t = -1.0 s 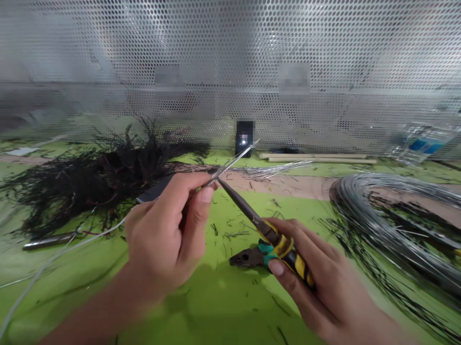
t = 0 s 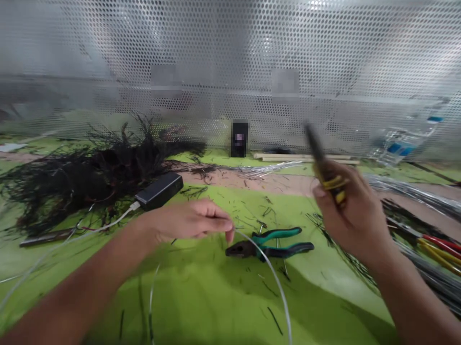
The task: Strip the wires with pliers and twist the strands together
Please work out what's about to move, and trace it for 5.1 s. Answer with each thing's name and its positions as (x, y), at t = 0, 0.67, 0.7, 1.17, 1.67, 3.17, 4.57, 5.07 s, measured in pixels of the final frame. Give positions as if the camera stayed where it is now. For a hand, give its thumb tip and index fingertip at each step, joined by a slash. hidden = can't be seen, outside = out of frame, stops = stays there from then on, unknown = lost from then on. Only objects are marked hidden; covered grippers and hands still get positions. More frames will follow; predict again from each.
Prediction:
yellow and black needle-nose pliers: (326, 172) (266, 250) (266, 249) (264, 252) (262, 258) (302, 196) (286, 209) (286, 209)
green and black combination pliers: (261, 246) (261, 246) (261, 246) (261, 246) (261, 246) (261, 246) (328, 191) (275, 223)
curved length of silver wire: (274, 273) (258, 277) (258, 276) (255, 286) (249, 292) (284, 252) (242, 122) (280, 165)
left hand: (237, 225)/(227, 245) (236, 247)/(227, 261) (236, 246)/(225, 259) (235, 256)/(224, 269) (232, 263)/(222, 278) (204, 196)/(212, 205) (210, 151)/(221, 172) (247, 210)/(256, 224)
right hand: (313, 186)/(317, 163) (287, 234)/(264, 228) (286, 234)/(264, 227) (281, 234)/(259, 231) (277, 236)/(263, 236) (295, 206)/(297, 204) (302, 198)/(295, 208) (263, 234)/(256, 221)

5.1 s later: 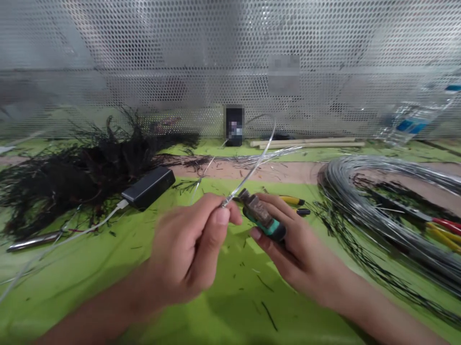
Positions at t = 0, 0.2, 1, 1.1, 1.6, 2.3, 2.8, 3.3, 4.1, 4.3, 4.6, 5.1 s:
green and black combination pliers: (265, 218) (264, 218) (267, 225) (266, 225) (268, 226) (271, 226) (270, 230) (274, 227) (268, 234) stops
curved length of silver wire: (264, 153) (271, 164) (276, 167) (274, 165) (272, 168) (270, 168) (264, 185) (279, 176) (277, 175) (281, 175) (280, 182) (290, 179)
left hand: (226, 209)/(239, 224) (233, 213)/(243, 228) (235, 217)/(244, 232) (236, 215)/(242, 233) (235, 214)/(232, 237) (235, 212)/(227, 233) (238, 204)/(234, 226) (239, 213)/(242, 231) (238, 213)/(240, 230) (235, 215)/(238, 232) (236, 215)/(238, 234) (240, 220)/(245, 229)
right hand: (252, 231)/(245, 217) (252, 228)/(244, 215) (257, 230)/(249, 218) (258, 231)/(250, 216) (258, 229)/(252, 215) (263, 229)/(264, 219) (263, 235)/(256, 221) (266, 232)/(257, 219) (260, 235)/(259, 224) (262, 234)/(262, 224) (259, 232)/(258, 221) (260, 235)/(255, 221)

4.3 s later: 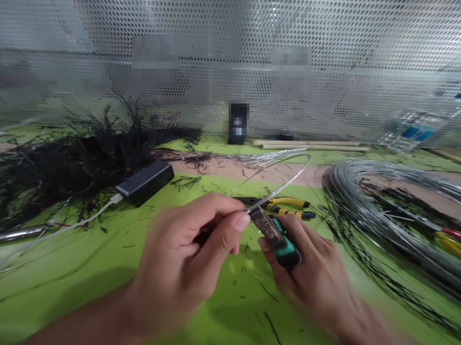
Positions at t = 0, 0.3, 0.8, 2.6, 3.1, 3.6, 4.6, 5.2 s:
curved length of silver wire: (301, 171) (299, 179) (311, 176) (298, 147) (300, 145) (288, 150) (270, 158) (262, 145)
left hand: (243, 216)/(246, 236) (244, 215)/(246, 237) (249, 221)/(254, 232) (246, 214)/(245, 215) (246, 214)/(248, 218) unknown
right hand: (268, 238)/(268, 226) (265, 235)/(263, 223) (266, 238)/(261, 223) (263, 239)/(265, 222) (262, 240)/(264, 222) (266, 240)/(266, 228) (263, 251)/(282, 275) (260, 246)/(270, 263)

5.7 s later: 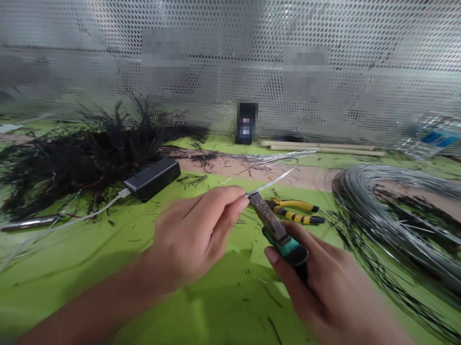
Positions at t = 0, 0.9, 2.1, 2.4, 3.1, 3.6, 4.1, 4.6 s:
green and black combination pliers: (282, 240) (286, 234) (284, 239) (283, 239) (287, 242) (281, 240) (272, 232) (266, 224)
curved length of silver wire: (284, 175) (297, 149) (283, 134) (278, 124) (289, 144) (296, 169) (286, 173) (285, 170)
left hand: (245, 197)/(243, 201) (242, 208)/(245, 207) (244, 207)/(248, 209) (242, 206)/(247, 208) (240, 208)/(247, 206) (242, 204)/(239, 221) (245, 191)/(238, 237) (235, 195)/(233, 227)
right hand: (273, 248)/(277, 256) (283, 239)/(277, 218) (275, 244)/(273, 229) (274, 243)/(275, 226) (272, 238)/(272, 236) (263, 239)/(263, 241) (258, 235)/(255, 229) (249, 228)/(250, 222)

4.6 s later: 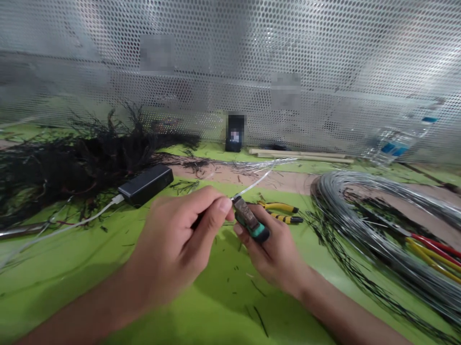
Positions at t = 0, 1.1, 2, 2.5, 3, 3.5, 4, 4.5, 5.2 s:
green and black combination pliers: (252, 223) (286, 201) (270, 231) (308, 185) (267, 237) (264, 242) (259, 240) (242, 207) (237, 197)
curved length of silver wire: (262, 177) (379, 233) (336, 197) (311, 196) (288, 196) (308, 208) (311, 207) (302, 192) (297, 194)
left hand: (224, 197)/(223, 224) (209, 195)/(221, 210) (230, 189)/(230, 221) unknown
right hand: (238, 228)/(238, 223) (268, 202)/(265, 184) (257, 232)/(256, 240) (289, 192)/(287, 197) (250, 236)/(243, 219) (246, 237)/(240, 217) (242, 237)/(236, 217) (234, 217)/(226, 196) (214, 201)/(207, 181)

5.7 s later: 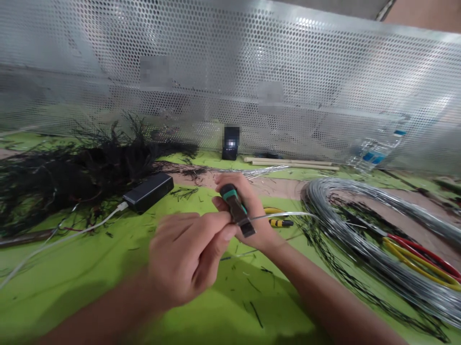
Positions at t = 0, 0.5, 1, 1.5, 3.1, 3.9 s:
green and black combination pliers: (235, 205) (232, 207) (234, 211) (231, 207) (233, 212) (212, 213)
curved length of silver wire: (295, 214) (297, 223) (295, 219) (283, 208) (291, 220) (260, 174)
left hand: (231, 224)/(232, 227) (224, 226)/(233, 229) (229, 232)/(235, 234) (229, 229)/(234, 228) (240, 239)/(242, 239) (201, 183)/(198, 189)
right hand: (217, 201)/(215, 193) (218, 205)/(216, 198) (217, 206)/(217, 201) (218, 209)/(213, 199) (211, 199)/(212, 200) (210, 210)/(198, 207)

